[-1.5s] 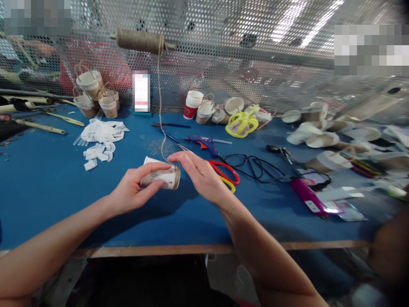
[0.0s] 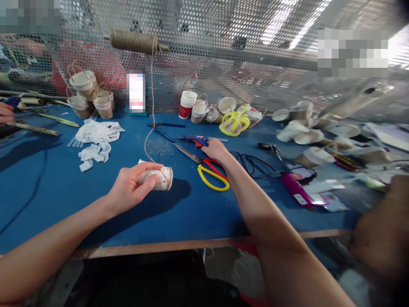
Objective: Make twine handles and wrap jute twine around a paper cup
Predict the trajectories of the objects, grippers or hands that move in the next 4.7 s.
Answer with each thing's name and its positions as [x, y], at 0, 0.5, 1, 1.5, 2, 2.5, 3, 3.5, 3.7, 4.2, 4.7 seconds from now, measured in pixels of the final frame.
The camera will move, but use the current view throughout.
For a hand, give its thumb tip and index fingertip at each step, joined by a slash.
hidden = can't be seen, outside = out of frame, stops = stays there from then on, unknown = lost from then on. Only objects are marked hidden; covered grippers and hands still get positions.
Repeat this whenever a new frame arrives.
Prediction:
white paper cup with jute twine: [158, 177] [156, 175] [151, 171] stops
blue hot glue gun: [199, 141] [204, 140] [193, 160] [190, 163] [191, 165] [190, 169] [191, 169] [190, 164] [189, 161] [191, 164] [187, 162]
left hand: [155, 177]/[161, 170] [154, 170]/[158, 166] [151, 165]/[153, 162] [151, 166]/[153, 162] [152, 166]/[154, 163] stops
right hand: [202, 150]/[202, 148] [196, 152]/[195, 152] [186, 170]/[193, 176] [185, 171]/[181, 170] [186, 173]/[183, 171] [186, 177]/[185, 177] [187, 177]/[187, 179] [185, 171]/[184, 171] [185, 170]/[183, 170] [187, 171]/[185, 171] [183, 170]/[182, 170]

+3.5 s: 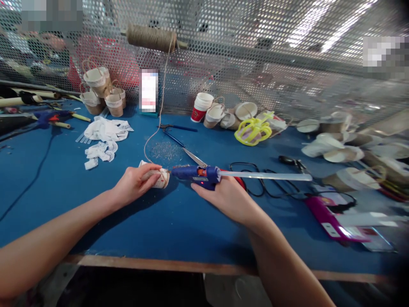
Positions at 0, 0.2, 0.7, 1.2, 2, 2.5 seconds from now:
right hand: [194, 182]/[192, 181] [193, 180]/[191, 179] [195, 182]/[193, 181] [191, 180]/[189, 180] [196, 190]/[198, 194] [195, 185]/[194, 185]

